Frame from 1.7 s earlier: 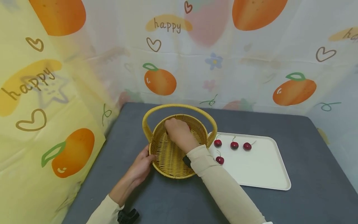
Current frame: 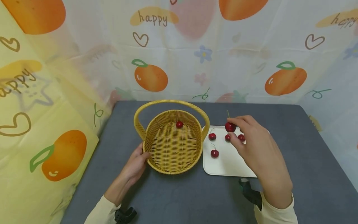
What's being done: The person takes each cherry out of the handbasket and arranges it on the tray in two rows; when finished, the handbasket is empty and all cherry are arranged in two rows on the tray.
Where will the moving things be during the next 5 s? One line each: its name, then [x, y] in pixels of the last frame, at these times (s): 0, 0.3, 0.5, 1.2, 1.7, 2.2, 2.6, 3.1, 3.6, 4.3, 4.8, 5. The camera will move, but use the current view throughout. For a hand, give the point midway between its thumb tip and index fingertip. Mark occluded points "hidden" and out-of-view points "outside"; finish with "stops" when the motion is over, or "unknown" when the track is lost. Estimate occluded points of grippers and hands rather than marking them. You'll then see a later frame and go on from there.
red cherry with stem: [230, 127] [238, 145] [238, 151] [232, 154] stops
right hand: [224, 128] [234, 144] [234, 151] [228, 155] [226, 155] [225, 155] [225, 155] [224, 148] [209, 139] [163, 123] [164, 120] [170, 122]

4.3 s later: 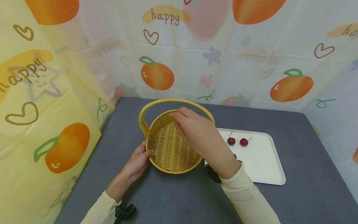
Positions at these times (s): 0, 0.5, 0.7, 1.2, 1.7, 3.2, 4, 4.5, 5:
red cherry with stem: hidden hidden hidden hidden hidden [240, 128] [251, 157] stops
right hand: [170, 122] [169, 119] [174, 122] [178, 124] [178, 124] [234, 131] [245, 159] stops

